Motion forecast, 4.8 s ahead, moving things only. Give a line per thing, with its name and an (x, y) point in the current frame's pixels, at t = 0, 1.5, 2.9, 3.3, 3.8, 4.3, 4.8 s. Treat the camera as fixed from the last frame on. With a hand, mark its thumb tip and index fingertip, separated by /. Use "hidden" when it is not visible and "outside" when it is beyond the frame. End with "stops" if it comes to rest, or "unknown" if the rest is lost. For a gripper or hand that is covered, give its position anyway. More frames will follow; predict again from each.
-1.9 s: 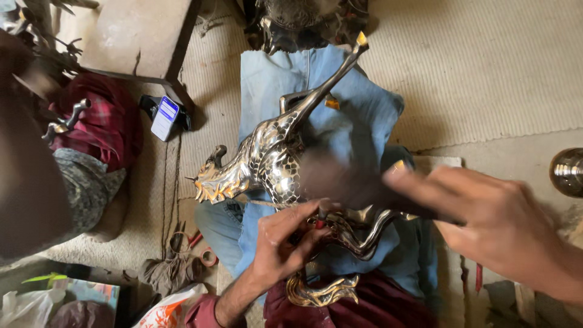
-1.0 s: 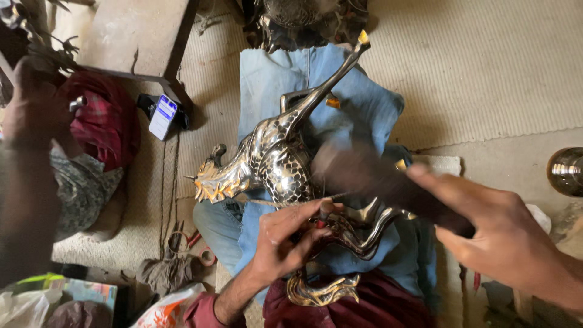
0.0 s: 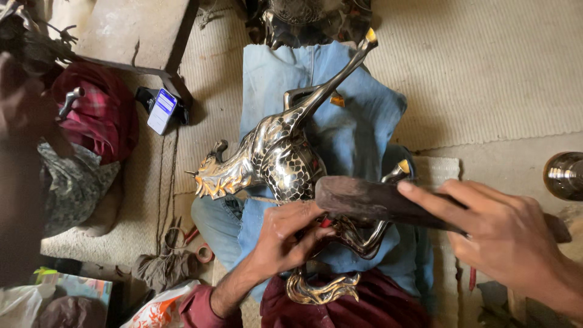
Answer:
dark wooden mallet block: (410, 205) (412, 191) (412, 191) (407, 193) (424, 182) (408, 196) (497, 235)
small chisel with red grip: (327, 221) (336, 211) (335, 208) (331, 209) (334, 206) (324, 210) (163, 179)
left hand: (329, 232)/(330, 202) (336, 231)/(343, 194) (338, 226)/(346, 187) (332, 224)/(341, 187) (330, 226)/(338, 188) (324, 226)/(337, 190) (193, 196)/(161, 160)
right hand: (450, 229)/(410, 178) (452, 229)/(443, 174) (473, 226)/(435, 175) (459, 221)/(427, 173) (453, 225)/(441, 158) (457, 227)/(429, 177) (449, 249)/(457, 221)

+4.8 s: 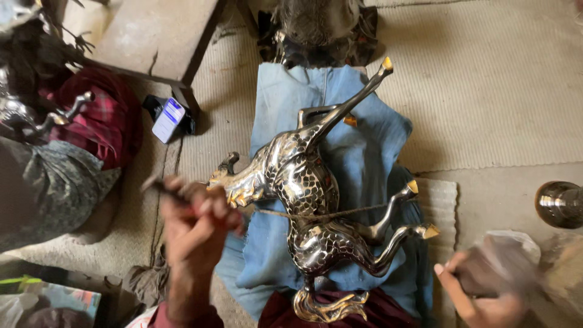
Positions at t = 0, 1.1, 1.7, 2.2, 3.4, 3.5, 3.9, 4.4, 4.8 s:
dark wooden mallet block: (499, 269) (529, 225) (456, 178) (381, 210) (403, 160) (381, 196) (404, 160) (380, 197) (408, 169)
small chisel with red grip: (182, 200) (323, 223) (328, 232) (325, 234) (330, 226) stops
left hand: (211, 218)/(182, 181) (329, 244)/(329, 207) (330, 248)/(334, 214) (329, 248)/(332, 211) (330, 246)/(334, 210) (330, 246)/(333, 211) (330, 246)/(335, 211) (328, 242)/(333, 205) (329, 243)/(335, 212)
right hand: (452, 280)/(461, 253) (466, 259)/(476, 264) (459, 232)/(498, 185) (444, 247)/(410, 205) (422, 216)/(412, 151) (432, 232)/(400, 177) (421, 218)/(418, 146) (433, 224)/(403, 174) (435, 215)/(425, 156)

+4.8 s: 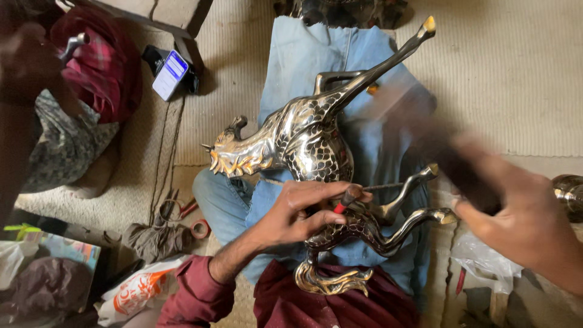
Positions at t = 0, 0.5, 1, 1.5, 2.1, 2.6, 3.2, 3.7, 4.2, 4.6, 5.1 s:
dark wooden mallet block: (439, 150) (396, 187) (436, 153) (404, 176) (436, 152) (446, 152) (479, 133) (452, 141) (483, 123) (403, 181) (403, 182)
small chisel with red grip: (343, 204) (335, 207) (350, 194) (343, 199) (341, 202) (343, 205) (341, 197) (337, 199) (336, 201) stops
left hand: (343, 222)/(354, 190) (338, 220)/(345, 193) (350, 211)/(359, 173) (344, 213)/(354, 178) (341, 220)/(348, 185) (342, 222)/(349, 190) (342, 214)/(350, 181) (340, 217)/(346, 181) (338, 218)/(342, 180) (339, 219)/(346, 187) (339, 221)/(345, 191)
right hand: (462, 202)/(463, 137) (458, 218)/(427, 157) (466, 188)/(475, 133) (460, 208)/(437, 151) (465, 196)/(469, 133) (468, 201)/(479, 131) (461, 196)/(467, 162) (462, 199)/(478, 121) (467, 197)/(491, 117) (460, 208)/(425, 156) (458, 212)/(431, 155)

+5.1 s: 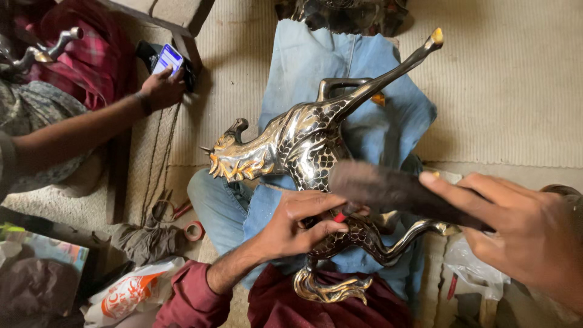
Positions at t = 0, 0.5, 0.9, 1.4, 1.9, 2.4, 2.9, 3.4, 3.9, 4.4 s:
dark wooden mallet block: (408, 194) (424, 182) (427, 178) (451, 157) (518, 135) (412, 192) (460, 161) (434, 166) (492, 140) (427, 168)
small chisel with red grip: (342, 216) (347, 205) (350, 207) (352, 208) (345, 208) (348, 211) (348, 212) (347, 210) stops
left hand: (344, 232)/(351, 202) (348, 224)/(356, 183) (351, 224)/(359, 187) (350, 228)/(361, 188) (346, 227)/(355, 190) (348, 228)/(354, 193) (352, 227)/(361, 193) (349, 228)/(359, 193) (349, 226)/(359, 188) (350, 223)/(360, 186)
right hand: (461, 226)/(437, 169) (480, 213)/(466, 164) (467, 216)/(453, 158) (457, 209)/(468, 135) (474, 208)/(489, 186) (466, 229)/(438, 173) (477, 207)/(511, 148) (471, 214)/(467, 158) (469, 212)/(485, 144) (457, 214)/(451, 147)

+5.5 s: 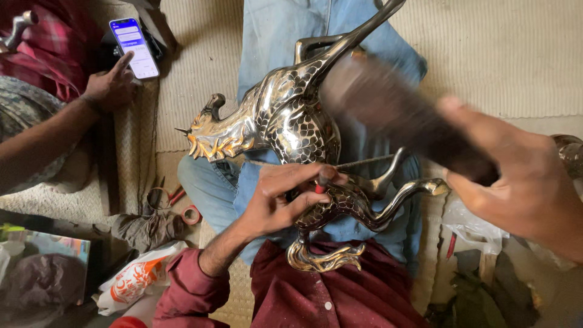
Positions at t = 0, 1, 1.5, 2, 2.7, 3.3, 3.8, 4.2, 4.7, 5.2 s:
dark wooden mallet block: (408, 118) (385, 159) (401, 143) (467, 105) (431, 124) (391, 156) (412, 139) (418, 137) (429, 108) (397, 139)
small chisel with red grip: (322, 185) (320, 185) (324, 183) (324, 180) (322, 180) (318, 181) (321, 179) (318, 173) stops
left hand: (324, 199)/(329, 172) (325, 201)/(333, 170) (325, 199)/(333, 167) (323, 199)/(330, 163) (319, 200)/(330, 161) (318, 199)/(329, 162) (318, 200)/(329, 164) (320, 193)/(327, 151) stops
right hand: (445, 170)/(431, 111) (441, 180)/(410, 128) (449, 181)/(438, 117) (446, 176)/(447, 137) (444, 173)/(449, 100) (451, 175)/(419, 140) (442, 180)/(445, 122) (479, 162)/(456, 118) (439, 166)/(455, 88) (453, 169)/(430, 125)

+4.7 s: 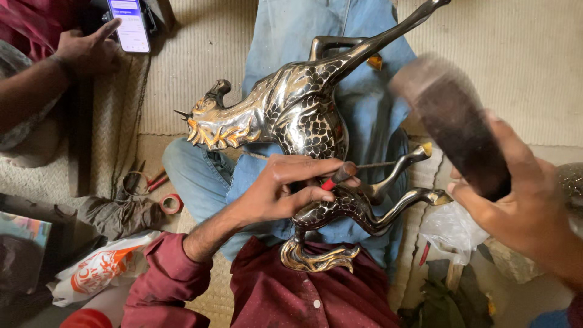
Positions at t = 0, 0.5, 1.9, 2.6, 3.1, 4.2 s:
dark wooden mallet block: (454, 128) (415, 153) (405, 156) (395, 161) (451, 126) (416, 146)
right hand: (455, 183)/(485, 112) (463, 188)/(451, 144) (462, 190)/(434, 140) (451, 186)/(429, 135) (459, 177)/(468, 143) (459, 182)/(458, 132)

